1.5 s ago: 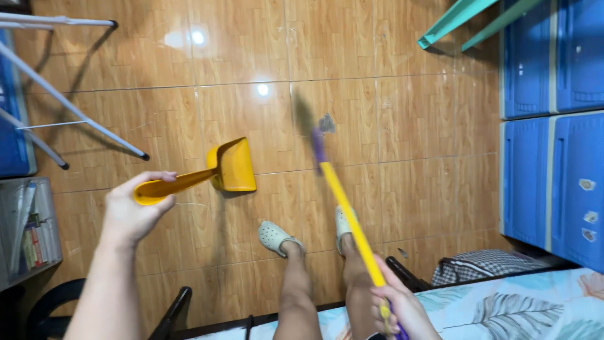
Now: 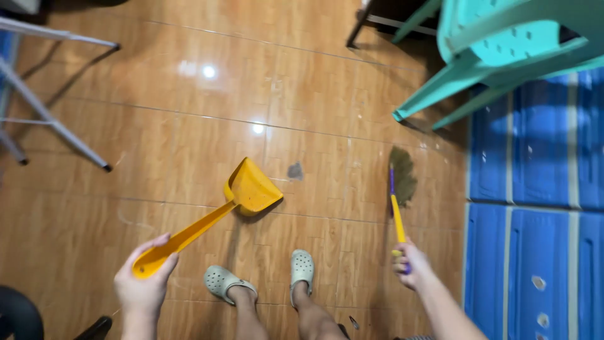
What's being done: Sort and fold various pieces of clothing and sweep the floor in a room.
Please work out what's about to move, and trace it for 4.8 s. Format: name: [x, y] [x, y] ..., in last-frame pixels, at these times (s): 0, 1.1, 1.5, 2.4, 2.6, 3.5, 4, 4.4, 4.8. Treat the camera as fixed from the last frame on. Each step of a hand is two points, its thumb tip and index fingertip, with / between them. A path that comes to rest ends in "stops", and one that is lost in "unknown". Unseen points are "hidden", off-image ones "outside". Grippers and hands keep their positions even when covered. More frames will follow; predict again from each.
yellow long-handled dustpan: [227, 207] outside outside outside outside [34, 285] [123, 251] [118, 220] [131, 189]
yellow and purple broom: [395, 208] outside [121, 321] [199, 263] [193, 312] [229, 145] [232, 132] [293, 123] [258, 180]
left hand: [177, 252]/[167, 239] outside outside unknown
right hand: [396, 248]/[402, 233] outside outside/[217, 333] [290, 324]/[289, 296] outside/[290, 324] [334, 133]/[314, 125] [276, 187]/[268, 168] [350, 194]/[345, 169] [299, 246]/[297, 219]

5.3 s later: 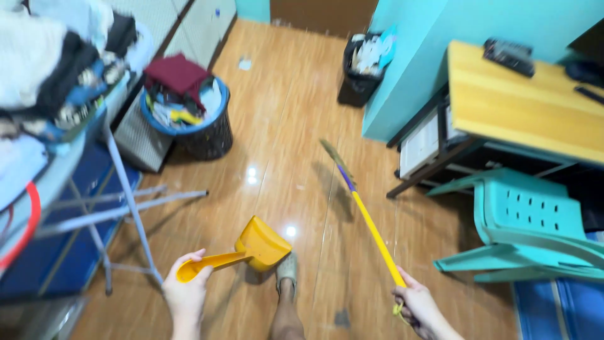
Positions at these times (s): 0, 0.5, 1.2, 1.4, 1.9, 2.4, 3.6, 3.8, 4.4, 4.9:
yellow long-handled dustpan: [241, 256] [336, 9] outside outside outside outside outside outside outside outside
yellow and purple broom: [364, 212] [383, 129] [392, 97] [389, 94] [384, 95] [383, 88] outside outside outside outside
left hand: [211, 266]/[203, 258] [332, 37]/[331, 24] [417, 38]/[424, 35] [421, 36]/[426, 34] [423, 28]/[427, 26] [420, 6]/[427, 2] outside outside outside outside
right hand: [395, 292]/[397, 268] [401, 175]/[403, 168] [409, 126]/[406, 119] [404, 118]/[401, 112] [396, 111]/[392, 106] [397, 107]/[394, 103] outside outside outside outside

